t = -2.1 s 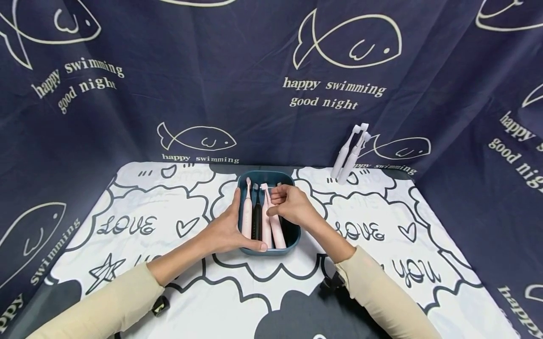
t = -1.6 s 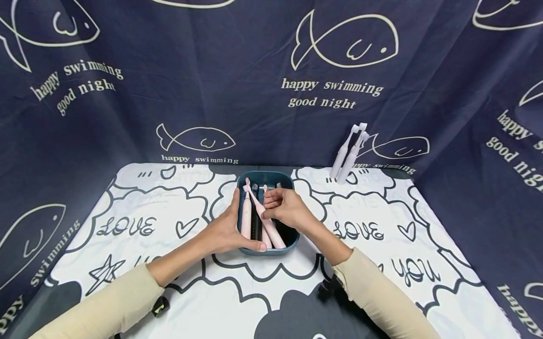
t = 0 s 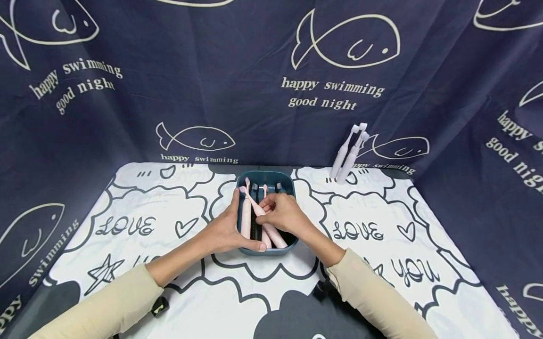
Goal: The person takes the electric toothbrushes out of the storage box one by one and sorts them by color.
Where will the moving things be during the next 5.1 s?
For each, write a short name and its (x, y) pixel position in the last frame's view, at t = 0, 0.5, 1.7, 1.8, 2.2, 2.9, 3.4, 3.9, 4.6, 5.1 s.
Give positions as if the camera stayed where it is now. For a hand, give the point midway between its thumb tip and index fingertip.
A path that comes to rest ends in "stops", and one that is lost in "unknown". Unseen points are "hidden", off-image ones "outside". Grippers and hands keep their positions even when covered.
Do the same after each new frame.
pink electric toothbrush: (266, 223) (266, 221) (275, 203) (277, 201) (286, 194) (302, 184) (312, 178) (323, 174) (338, 169) (349, 165)
right hand: (263, 216) (263, 212) (276, 193) (278, 191) (289, 184) (307, 175) (318, 171) (329, 167) (345, 165) (357, 162)

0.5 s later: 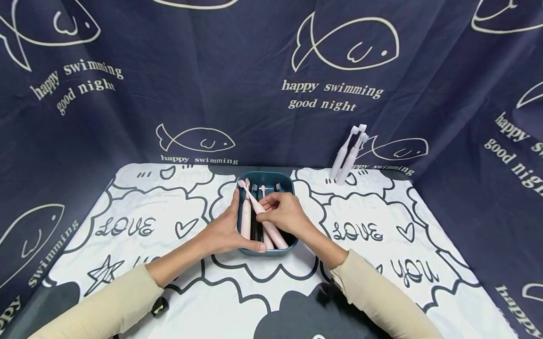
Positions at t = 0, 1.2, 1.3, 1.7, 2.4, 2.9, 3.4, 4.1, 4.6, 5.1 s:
pink electric toothbrush: (266, 221) (275, 204) (277, 202) (286, 195) (302, 185) (312, 179) (323, 174) (338, 170) (349, 166) (360, 161)
right hand: (263, 212) (276, 194) (278, 192) (289, 185) (307, 176) (318, 172) (329, 168) (345, 166) (357, 163) (369, 158)

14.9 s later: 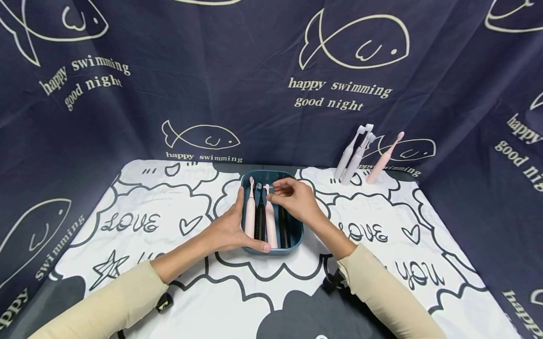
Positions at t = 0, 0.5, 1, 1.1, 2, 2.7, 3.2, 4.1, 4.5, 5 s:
pink electric toothbrush: (271, 220) (271, 220) (270, 221) (270, 221) (270, 221) (270, 219) (270, 214) (277, 201) stops
right hand: (275, 192) (270, 197) (267, 194) (268, 196) (270, 202) (270, 199) (270, 191) (281, 177) (284, 185) (287, 190)

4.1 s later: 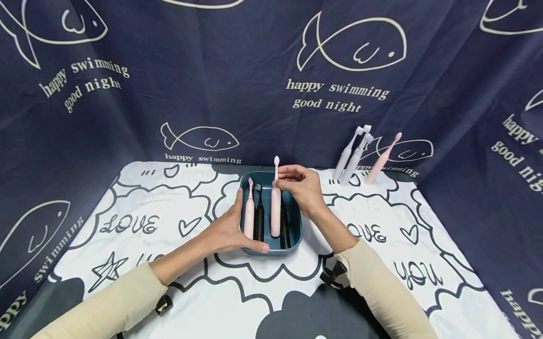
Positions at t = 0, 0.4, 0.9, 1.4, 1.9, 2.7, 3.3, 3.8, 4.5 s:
pink electric toothbrush: (276, 202) (277, 207) (278, 205) (279, 206) (281, 203) (297, 191) (305, 191) (313, 191) (325, 188)
right hand: (280, 178) (283, 186) (286, 191) (285, 200) (287, 201) (305, 189) (314, 188) (322, 190) (331, 187)

